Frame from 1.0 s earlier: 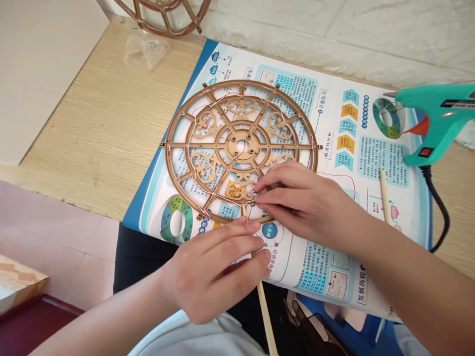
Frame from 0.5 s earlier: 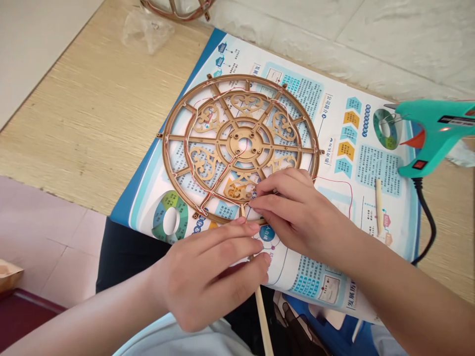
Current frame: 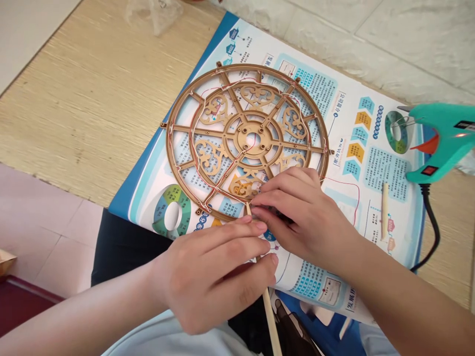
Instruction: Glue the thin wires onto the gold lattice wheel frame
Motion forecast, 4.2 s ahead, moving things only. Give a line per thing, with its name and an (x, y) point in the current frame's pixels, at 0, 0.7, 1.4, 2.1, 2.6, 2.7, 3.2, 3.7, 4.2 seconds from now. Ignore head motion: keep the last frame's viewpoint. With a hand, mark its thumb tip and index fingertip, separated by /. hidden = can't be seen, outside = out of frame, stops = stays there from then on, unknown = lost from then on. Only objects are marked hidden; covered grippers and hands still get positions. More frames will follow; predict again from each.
long wooden stick: (266, 296) (278, 296) (299, 300) (304, 312) (308, 319) (309, 320) (315, 321) (294, 324) (260, 316)
left hand: (262, 272)/(272, 265) (252, 249)/(265, 243) (244, 202)/(236, 208) (247, 202)/(238, 207) (249, 200)/(240, 205) (249, 199)/(240, 203) (245, 195)/(233, 201) (243, 193)/(231, 202) (242, 193)/(231, 204)
right hand: (258, 204)/(254, 210) (254, 233)/(249, 237) (257, 225)/(260, 240) (257, 228)/(266, 247) (258, 227)/(266, 247) (259, 229)/(267, 247) (262, 229)/(268, 250) (259, 232)/(265, 252) (237, 250)/(256, 247)

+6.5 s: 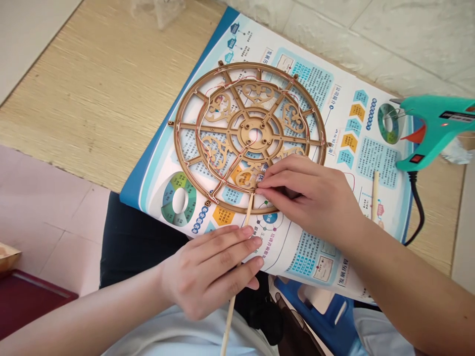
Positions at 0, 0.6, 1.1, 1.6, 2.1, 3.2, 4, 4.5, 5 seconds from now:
left hand: (255, 280)/(258, 260) (248, 276)/(254, 260) (246, 278)/(252, 261) (248, 276)/(253, 261) (251, 272)/(256, 255) (261, 274)/(258, 252) (260, 272)/(260, 251) stops
right hand: (262, 186)/(259, 189) (258, 184)/(259, 192) (255, 184)/(261, 192) (260, 187)/(259, 194) (268, 196)/(266, 202) (292, 200)/(281, 193) (288, 200)/(279, 194) (297, 191)/(284, 187) (291, 185)/(284, 186)

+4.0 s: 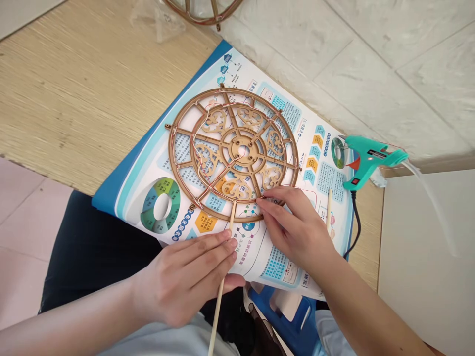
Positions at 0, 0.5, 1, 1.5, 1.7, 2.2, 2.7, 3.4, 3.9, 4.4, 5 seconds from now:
long wooden stick: (222, 280) (222, 280) (222, 279) (222, 279) (223, 281) (221, 279) (219, 282) (229, 314) (240, 305) (269, 298) (345, 245)
left hand: (237, 276)/(238, 256) (237, 277)/(237, 257) (236, 275)/(237, 256) (235, 275)/(236, 256) (235, 277)/(237, 258) (234, 275)/(236, 257) (239, 275)/(236, 257) (250, 292)/(246, 270) (226, 241)/(219, 214) (224, 220)/(223, 211) (227, 226)/(226, 219)
right hand: (264, 209)/(257, 203) (272, 201)/(261, 198) (267, 196)/(261, 196) (267, 194)/(261, 197) (267, 194)/(263, 201) (258, 209)/(250, 208) (258, 221)/(248, 215) (236, 248)/(224, 238) (237, 244)/(228, 234) (243, 242)/(235, 231) (335, 225)/(315, 214)

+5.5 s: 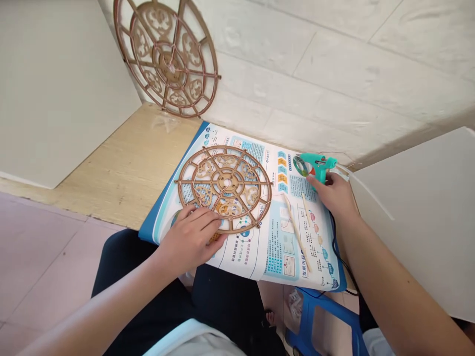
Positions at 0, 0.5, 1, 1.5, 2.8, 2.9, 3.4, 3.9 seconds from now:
teal hot glue gun: (320, 166) (336, 195) (278, 238) (276, 239) (270, 250) (270, 251) (269, 255) (268, 259)
right hand: (308, 176)/(316, 180) (291, 206)/(297, 206) (258, 237)/(262, 242) (256, 237)/(257, 241) (260, 244)/(255, 247) (259, 244)/(254, 247) unknown

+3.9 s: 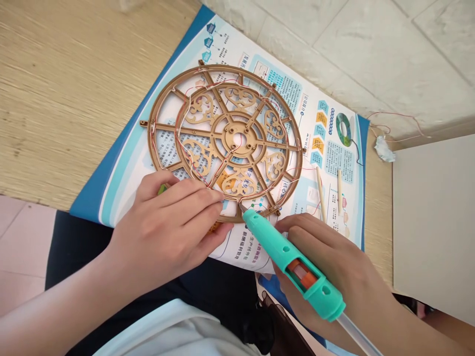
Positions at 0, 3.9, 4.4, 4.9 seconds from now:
teal hot glue gun: (292, 265) hidden hidden (339, 261)

